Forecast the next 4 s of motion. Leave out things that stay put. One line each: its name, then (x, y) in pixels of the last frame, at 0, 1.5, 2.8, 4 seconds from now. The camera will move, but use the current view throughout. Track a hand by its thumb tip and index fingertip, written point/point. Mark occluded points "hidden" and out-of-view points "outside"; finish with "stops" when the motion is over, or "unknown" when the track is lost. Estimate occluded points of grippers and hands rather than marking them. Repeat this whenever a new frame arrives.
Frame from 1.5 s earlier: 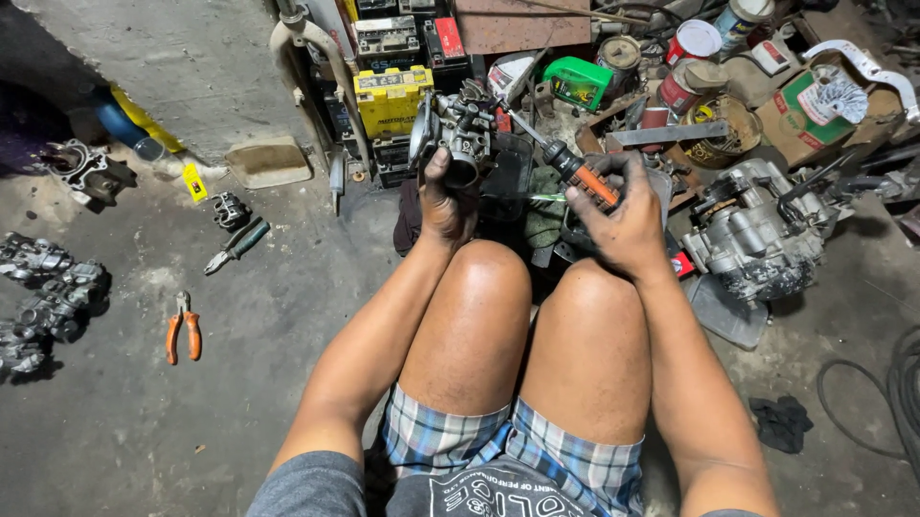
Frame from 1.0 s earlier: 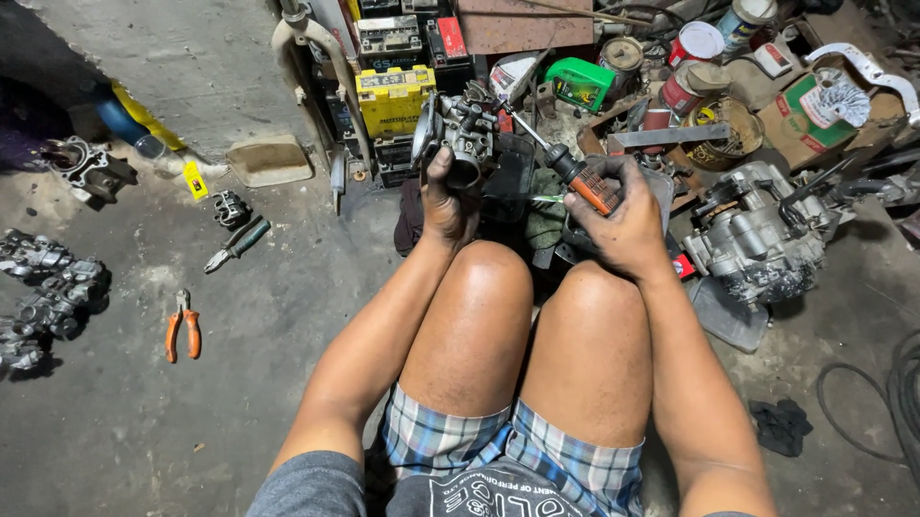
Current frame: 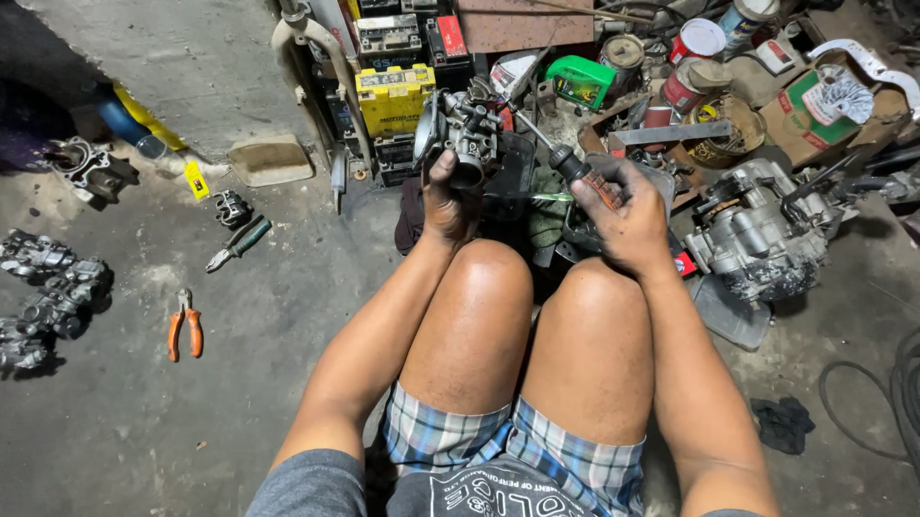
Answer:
metal carburetor body: (457, 135) (475, 144) (441, 146) (451, 148)
green-handled toothbrush: (555, 197) (555, 197) (558, 151) (555, 153)
left hand: (457, 162)/(455, 151) (448, 148)/(468, 176) (433, 156)/(433, 160) (438, 159)/(440, 160)
right hand: (573, 181)/(586, 176) (574, 207)/(583, 185) (581, 161)/(579, 156) (576, 163)/(582, 159)

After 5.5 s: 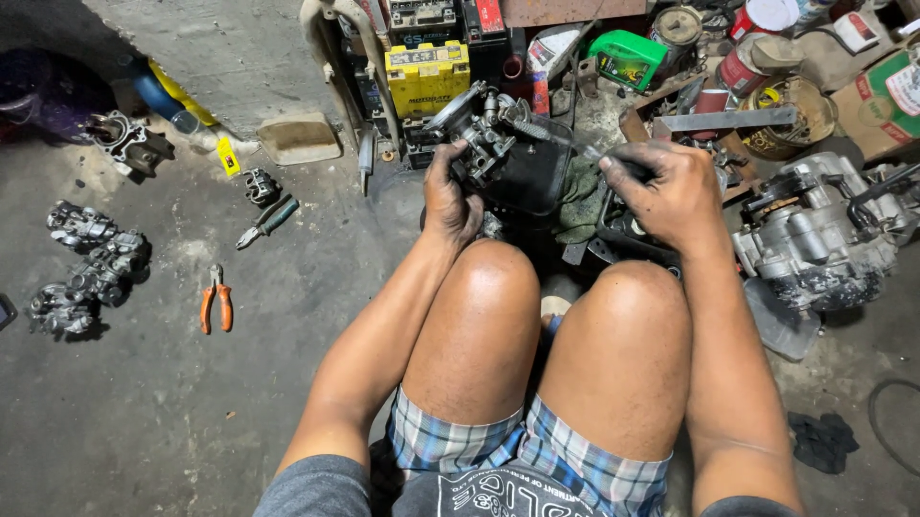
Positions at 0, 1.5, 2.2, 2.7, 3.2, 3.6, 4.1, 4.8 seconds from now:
metal carburetor body: (477, 128) (480, 126) (475, 127) (472, 124) (468, 129) (476, 128) (480, 118) (500, 122)
green-handled toothbrush: (586, 151) (589, 173) (596, 153) (609, 147) (586, 173) (573, 191) (627, 159) (557, 172)
left hand: (464, 141)/(468, 141) (443, 124)/(477, 116) (419, 124)/(470, 113) (416, 126)/(467, 115) (424, 122)/(451, 132) (446, 122)/(463, 118) (472, 123)/(452, 122) (514, 144)/(474, 118)
right hand: (604, 164)/(614, 158) (608, 185)/(612, 172) (616, 167)/(622, 162) (628, 161)/(636, 158) (601, 189)/(603, 179) (589, 196)/(594, 189) (645, 168)/(653, 156) (564, 195)/(584, 182)

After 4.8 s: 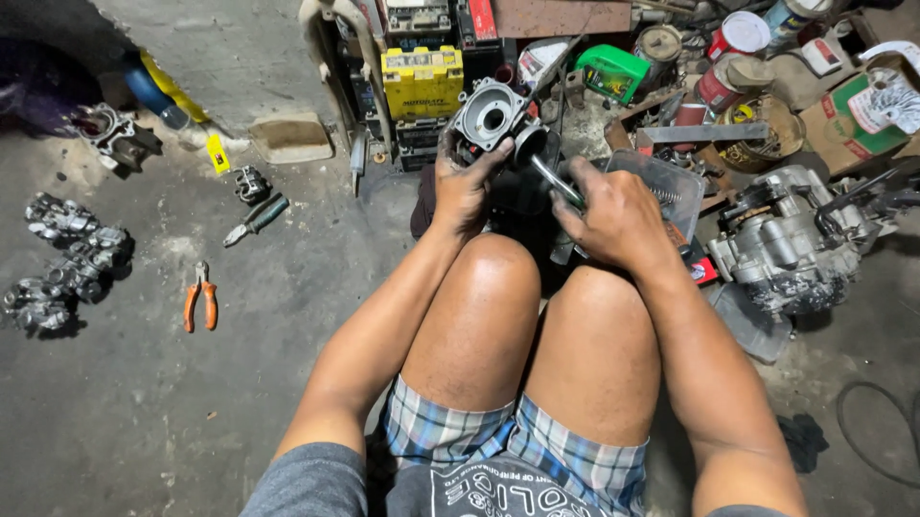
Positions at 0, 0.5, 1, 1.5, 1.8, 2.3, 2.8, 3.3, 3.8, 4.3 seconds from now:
green-handled toothbrush: (549, 175) (573, 177) (559, 178) (556, 174) (571, 161) (556, 173) (559, 167) (556, 163) (559, 160) (560, 172)
left hand: (508, 147)/(470, 121) (519, 159)/(465, 97) (516, 156)/(459, 99) (513, 153)/(459, 100) (522, 152)/(466, 108) (519, 154)/(468, 110) (515, 152)/(459, 111) stops
right hand: (555, 197)/(574, 185) (571, 175)/(586, 181) (554, 193)/(559, 217) (559, 183)/(556, 185) (576, 173)/(582, 158) (558, 176)/(575, 197) (561, 183)/(575, 167) (558, 174)/(570, 175) (559, 168)/(569, 163) (550, 183)/(556, 173)

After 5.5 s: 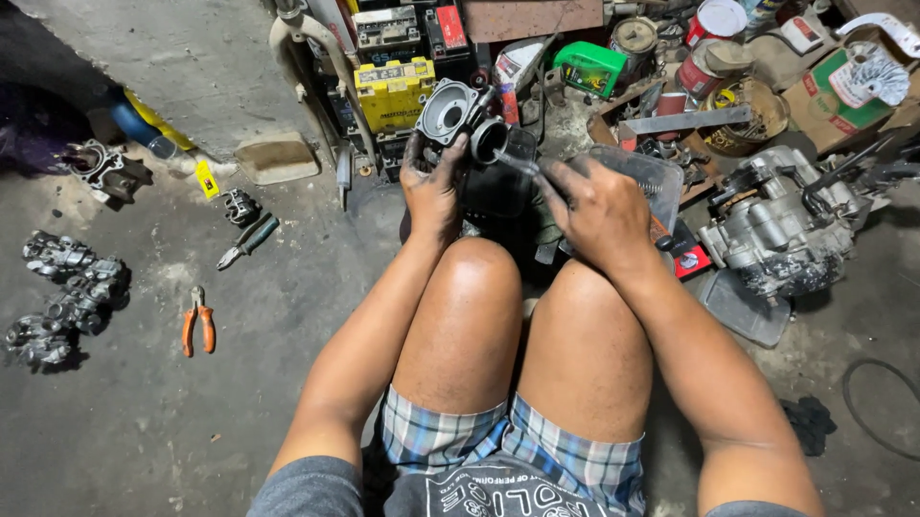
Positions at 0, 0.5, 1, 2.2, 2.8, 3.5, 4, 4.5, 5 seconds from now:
green-handled toothbrush: (529, 169) (548, 189) (562, 167) (526, 164) (516, 173) (521, 167) (524, 171) (518, 166) (529, 171)
left hand: (464, 147)/(433, 133) (422, 131)/(441, 127) (436, 139)/(431, 133) (477, 140)/(457, 130) (455, 133)/(443, 140) (477, 140)/(452, 131) (451, 133)/(435, 135) (469, 138)/(452, 133) (454, 135)/(442, 134)
right hand: (543, 187)/(547, 172) (568, 200)/(568, 182) (584, 177)/(583, 162) (542, 193)/(539, 181) (530, 202)/(542, 187) (534, 192)/(545, 180) (542, 203)/(552, 187) (541, 195)/(540, 177) (554, 196)/(559, 182)

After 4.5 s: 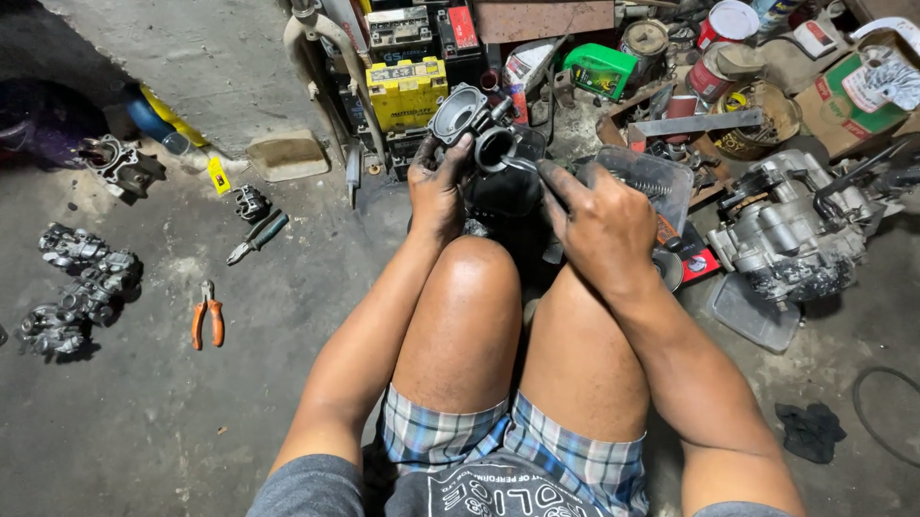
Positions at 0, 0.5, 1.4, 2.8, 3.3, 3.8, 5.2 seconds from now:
green-handled toothbrush: (523, 165) (535, 170) (529, 171) (528, 170) (526, 173) (559, 185) (589, 165)
left hand: (475, 137)/(459, 131) (460, 133)/(449, 132) (450, 129)/(456, 133) (455, 124)/(453, 134) (454, 130)/(450, 133) (436, 127)/(447, 128) (440, 132)/(449, 123)
right hand: (546, 194)/(545, 177) (559, 196)/(564, 182) (554, 196)/(562, 185) (552, 194)/(562, 186) (557, 199)/(565, 188) (570, 195)/(578, 185) (609, 182)/(611, 177)

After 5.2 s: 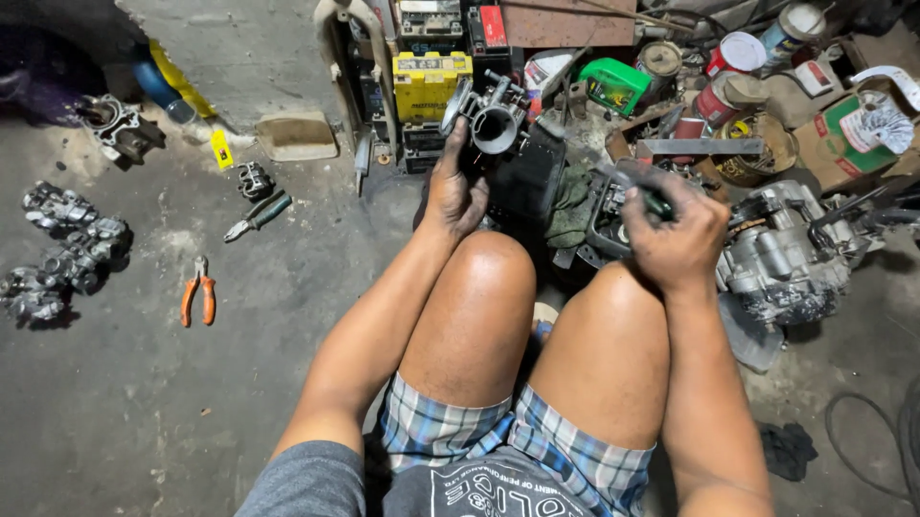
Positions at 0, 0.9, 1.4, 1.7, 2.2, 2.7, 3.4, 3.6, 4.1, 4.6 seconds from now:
metal carburetor body: (483, 115) (515, 128) (522, 129) (523, 132) (525, 130) (519, 131) (525, 130) stops
green-handled toothbrush: (612, 172) (570, 176) (576, 191) (577, 183) (583, 171) (562, 186) (575, 175) (573, 176) (575, 184) (575, 191)
left hand: (465, 126)/(474, 118) (531, 148)/(493, 120) (535, 154)/(487, 111) (535, 153)/(487, 109) (536, 153)/(483, 107) (530, 157)/(476, 110) (533, 161)/(476, 105) (534, 160)/(476, 108) (538, 162)/(480, 105) (538, 167)/(480, 112)
right hand: (631, 191)/(632, 186) (584, 196)/(590, 186) (571, 213)/(577, 200) (586, 196)/(590, 190) (588, 187)/(610, 174) (557, 216)/(578, 190) (583, 197)/(593, 179) (579, 193)/(583, 186) (579, 197)/(584, 187) (570, 211)/(589, 187)

